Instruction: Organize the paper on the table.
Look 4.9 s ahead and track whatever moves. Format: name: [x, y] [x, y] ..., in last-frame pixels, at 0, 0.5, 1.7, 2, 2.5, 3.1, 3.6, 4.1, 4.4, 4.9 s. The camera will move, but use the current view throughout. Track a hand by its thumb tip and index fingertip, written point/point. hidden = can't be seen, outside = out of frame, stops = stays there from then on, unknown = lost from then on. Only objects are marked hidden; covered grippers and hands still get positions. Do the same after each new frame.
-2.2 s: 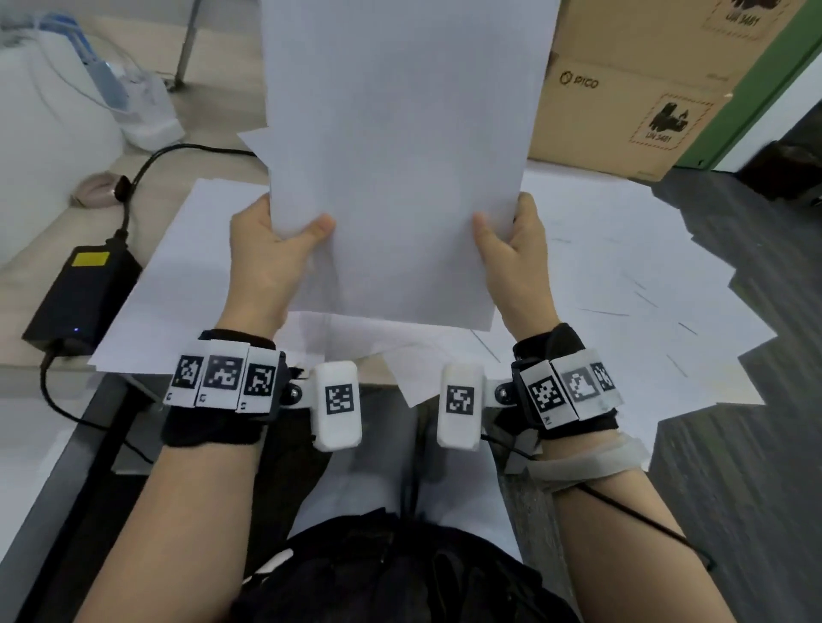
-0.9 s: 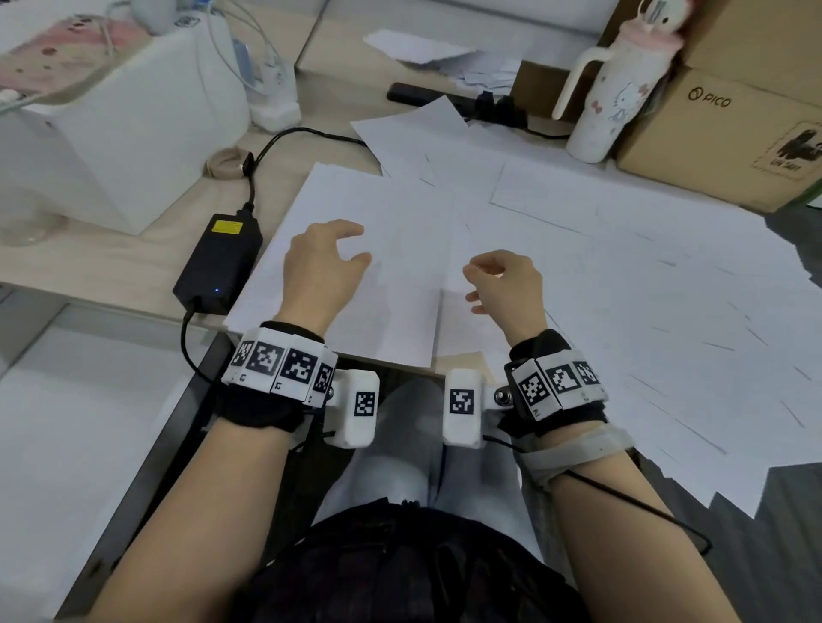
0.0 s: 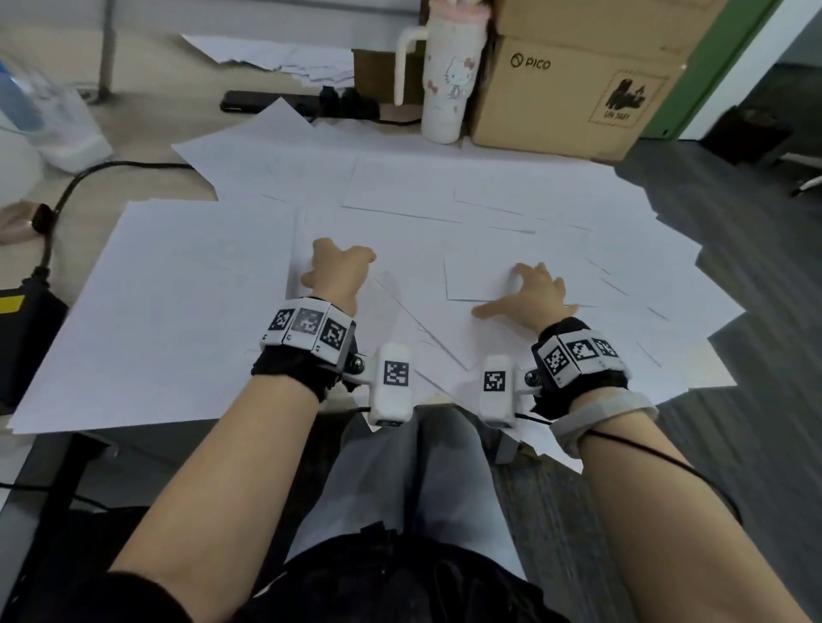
gathered bunch of white paper sheets: [411, 263] [420, 261] [435, 230] [466, 265] [480, 284] [500, 294] [485, 308] [503, 296] [494, 287] [475, 282]
left hand: [368, 255]/[332, 243] [377, 251]/[367, 239] [408, 218]/[418, 208] [428, 276]/[441, 271] [441, 278]/[439, 273] [447, 317]/[461, 288] [433, 318]/[389, 271] [450, 290]/[452, 280] [421, 237]/[417, 225] [416, 196]/[416, 199]
right hand: [476, 311]/[515, 268] [488, 272]/[504, 267] [486, 288]/[485, 292] [500, 312]/[511, 295] [516, 325]/[512, 324] [525, 336]/[534, 304] [554, 321]/[593, 310] [577, 308]/[576, 295] [570, 294]/[562, 290] [542, 261]/[538, 250]

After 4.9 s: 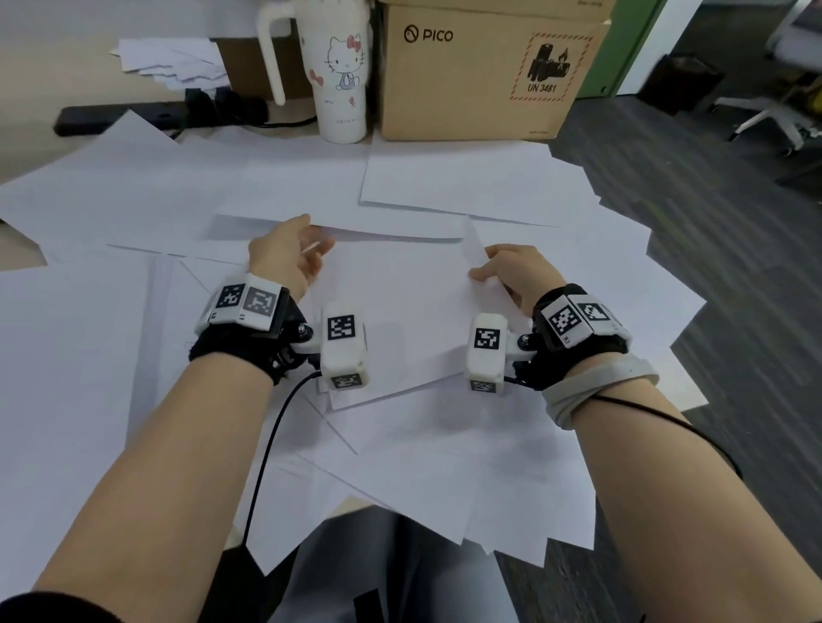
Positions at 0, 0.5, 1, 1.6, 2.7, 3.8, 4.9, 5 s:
gathered bunch of white paper sheets: [401, 315] [402, 315] [405, 362] [407, 362] [448, 377] stops
white paper sheet: [462, 180] [462, 180] [462, 180] [462, 180] [462, 180] [462, 180] [543, 179] [527, 164]
left hand: [309, 222]/[308, 226] [297, 238]/[298, 237] [265, 283]/[271, 286] [284, 315]/[287, 326] [421, 206]/[413, 208] [465, 262]/[458, 235] [455, 179]/[441, 192] [443, 160]/[428, 184]
right hand: [474, 280]/[470, 264] [476, 281]/[464, 269] [493, 309]/[475, 304] [495, 340]/[481, 329] [504, 333]/[533, 306] stops

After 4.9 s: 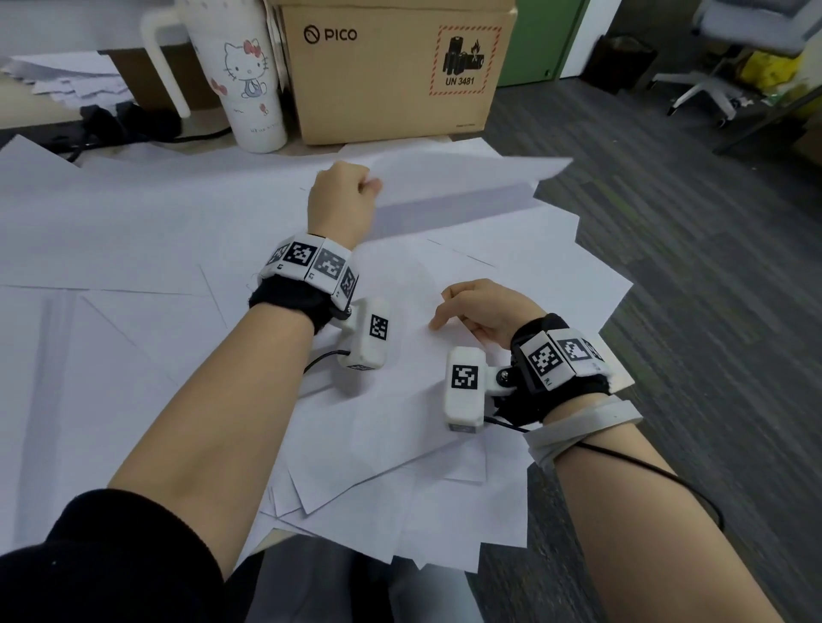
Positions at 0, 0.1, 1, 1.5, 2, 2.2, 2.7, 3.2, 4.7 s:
gathered bunch of white paper sheets: [379, 385] [380, 385] [339, 349] [325, 324] [273, 234] [275, 265] [260, 269] [317, 223] [420, 221]
white paper sheet: [456, 177] [435, 164] hidden hidden hidden hidden hidden hidden hidden
left hand: [371, 183]/[353, 200] [352, 166]/[337, 193] [389, 417]/[404, 394] [238, 324]/[208, 304] [118, 294]/[65, 246] [140, 304]/[95, 266] [52, 267]/[105, 298] [167, 247]/[204, 285] [345, 189]/[332, 202]
right hand: [437, 331]/[460, 309] [437, 330]/[454, 310] [423, 318]/[418, 348] [429, 378]/[399, 330] [427, 325]/[419, 275] [409, 340]/[419, 288] [380, 325]/[388, 285] [417, 276]/[412, 269] [473, 238]/[481, 238]

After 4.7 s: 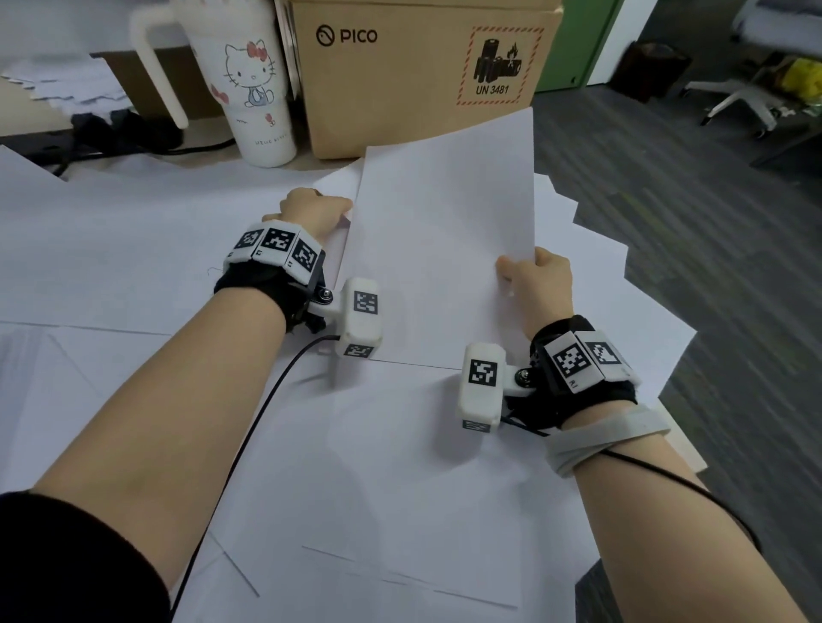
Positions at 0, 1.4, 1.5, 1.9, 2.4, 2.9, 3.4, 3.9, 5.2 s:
gathered bunch of white paper sheets: [443, 251] [312, 426] [302, 435] [287, 452] [203, 300] [184, 301] [212, 285] [281, 283] [299, 290]
left hand: [358, 212]/[343, 224] [99, 413]/[105, 416] [108, 411]/[101, 429] [155, 471]/[182, 426] outside outside [43, 383]/[40, 354] [101, 351]/[107, 324] [129, 302]/[121, 316]
right hand: [504, 272]/[516, 275] [426, 388]/[429, 385] [419, 396]/[409, 397] [411, 405]/[401, 410] [422, 347]/[416, 359] [374, 372]/[387, 359] [357, 402]/[378, 353] [396, 353]/[390, 363] [384, 321]/[379, 319]

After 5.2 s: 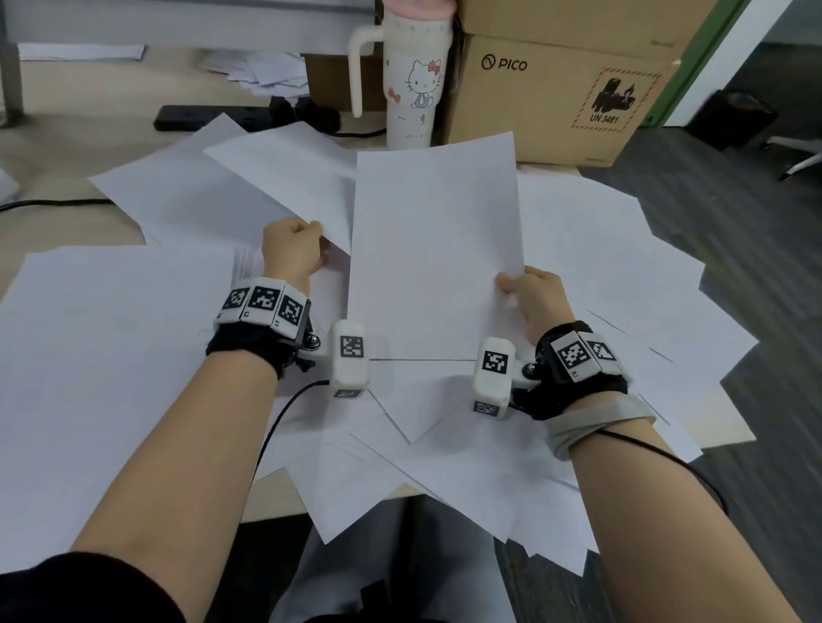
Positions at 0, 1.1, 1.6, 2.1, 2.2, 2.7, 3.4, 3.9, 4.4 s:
gathered bunch of white paper sheets: [437, 251] [411, 377] [407, 353] [450, 209] [451, 245] [470, 228] [475, 336] [453, 313] [416, 353]
left hand: [317, 237]/[320, 244] [292, 384]/[311, 379] [326, 378]/[340, 342] [312, 300]/[325, 273] [331, 298]/[320, 261] [320, 257]/[332, 240] [352, 313]/[350, 321] [314, 316]/[333, 313] [341, 352]/[337, 321]
right hand: [501, 284]/[493, 283] [509, 376]/[510, 387] [496, 378]/[501, 367] [547, 309]/[584, 290] [544, 315]/[574, 292] [526, 320]/[537, 303] [543, 366]/[547, 368] [534, 338]/[540, 342] [507, 356]/[514, 364]

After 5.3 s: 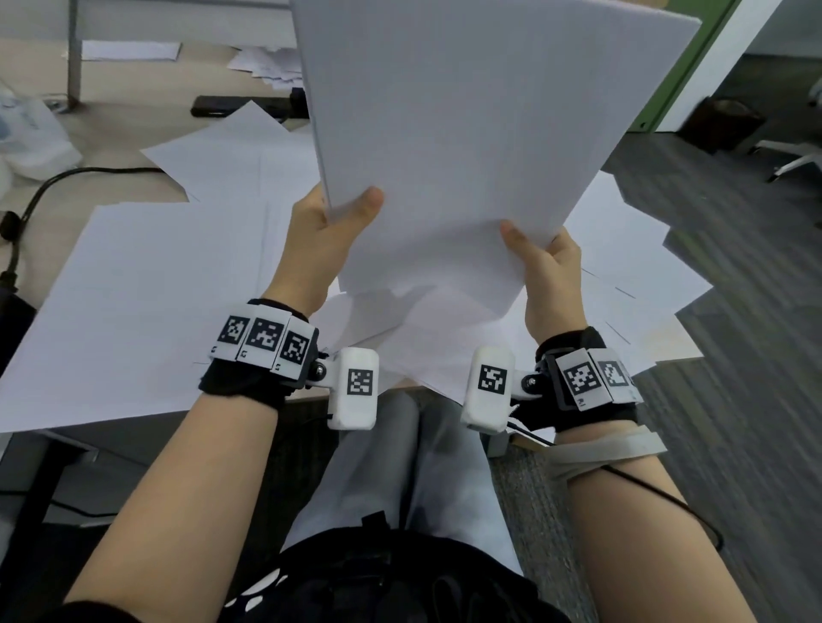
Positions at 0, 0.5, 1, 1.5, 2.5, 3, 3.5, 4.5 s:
gathered bunch of white paper sheets: [456, 161] [372, 144] [273, 172] [236, 190] [398, 339] [411, 342] [424, 254] [444, 195]
left hand: [377, 188]/[378, 178] [316, 176]/[318, 175] [238, 198]/[241, 197] [208, 223]/[211, 221] [318, 303]/[335, 320] [327, 350]/[343, 320] [327, 307]/[339, 257] [352, 230]/[364, 224]
right hand: [500, 225]/[504, 210] [462, 266]/[496, 226] [403, 331]/[444, 273] [454, 291]/[435, 293] [433, 303]/[439, 355] [399, 432]/[387, 383] [467, 290]/[507, 277] [501, 266]/[503, 249]

